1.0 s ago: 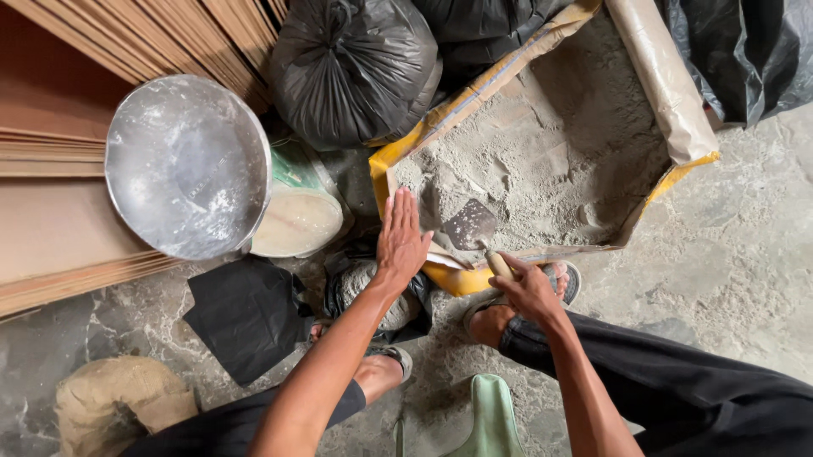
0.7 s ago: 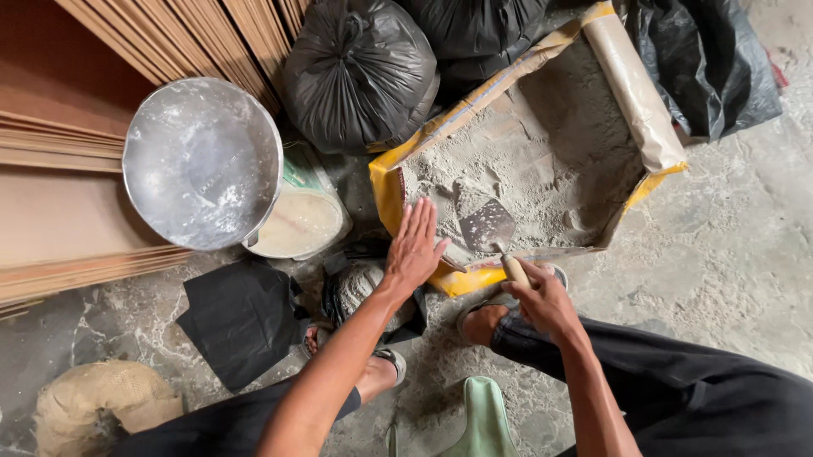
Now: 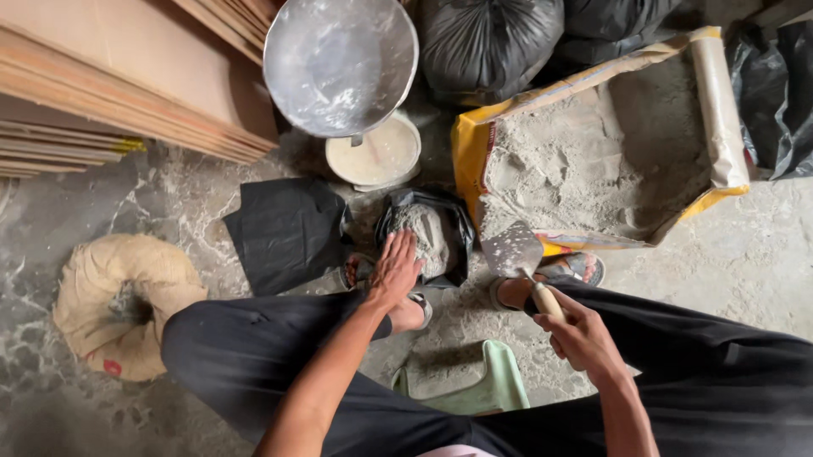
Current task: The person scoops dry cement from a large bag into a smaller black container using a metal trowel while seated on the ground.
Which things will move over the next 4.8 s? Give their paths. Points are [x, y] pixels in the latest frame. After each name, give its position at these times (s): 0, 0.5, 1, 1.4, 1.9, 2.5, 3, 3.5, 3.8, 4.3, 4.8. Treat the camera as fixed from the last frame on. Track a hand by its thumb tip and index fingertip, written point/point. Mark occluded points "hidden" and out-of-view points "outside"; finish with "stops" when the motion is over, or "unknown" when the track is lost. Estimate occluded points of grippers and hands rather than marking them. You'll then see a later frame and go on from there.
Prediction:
metal trowel with wooden handle: [520, 260] [442, 248] [437, 245] [442, 247] [454, 254] [579, 247] [621, 192] [580, 194] [593, 194] [618, 195] [540, 244]
left hand: [425, 260]/[415, 233] [417, 279]/[406, 272] [410, 263]/[397, 240] [399, 262]/[391, 236] [408, 262]/[402, 235] [480, 200]/[479, 171] [517, 200]/[517, 165] [515, 205]/[511, 167] [518, 203]/[512, 168] [531, 224]/[530, 192] [431, 258]/[424, 233]
right hand: [537, 321]/[535, 283] [468, 294]/[454, 265] [470, 307]/[457, 275] [475, 321]/[463, 282] [471, 314]/[465, 278] [599, 312]/[601, 290] [647, 240]/[650, 223] [598, 229]/[598, 214] [608, 233]/[610, 216] [642, 245]/[642, 226] [584, 296]/[580, 266]

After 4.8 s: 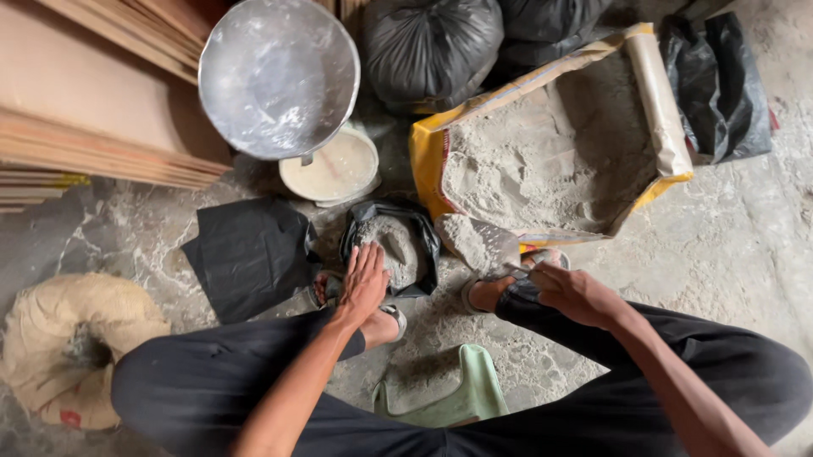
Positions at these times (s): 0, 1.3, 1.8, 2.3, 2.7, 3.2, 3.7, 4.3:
metal trowel with wooden handle: [493, 250] [401, 259] [434, 274] [559, 203] [539, 159] [512, 175] [536, 179] [524, 218]
left hand: [390, 272]/[381, 248] [371, 271]/[358, 250] [377, 259]/[368, 234] [472, 192]/[473, 168] [472, 191]/[460, 162] [470, 192]/[459, 160] [486, 206]/[473, 175] [432, 261]/[418, 233]
right hand: [539, 299]/[534, 269] [436, 314]/[425, 286] [465, 340]/[460, 304] [588, 252]/[584, 235] [564, 203]/[563, 182] [525, 214]/[521, 200] [547, 223]/[548, 206] [557, 276]/[556, 245]

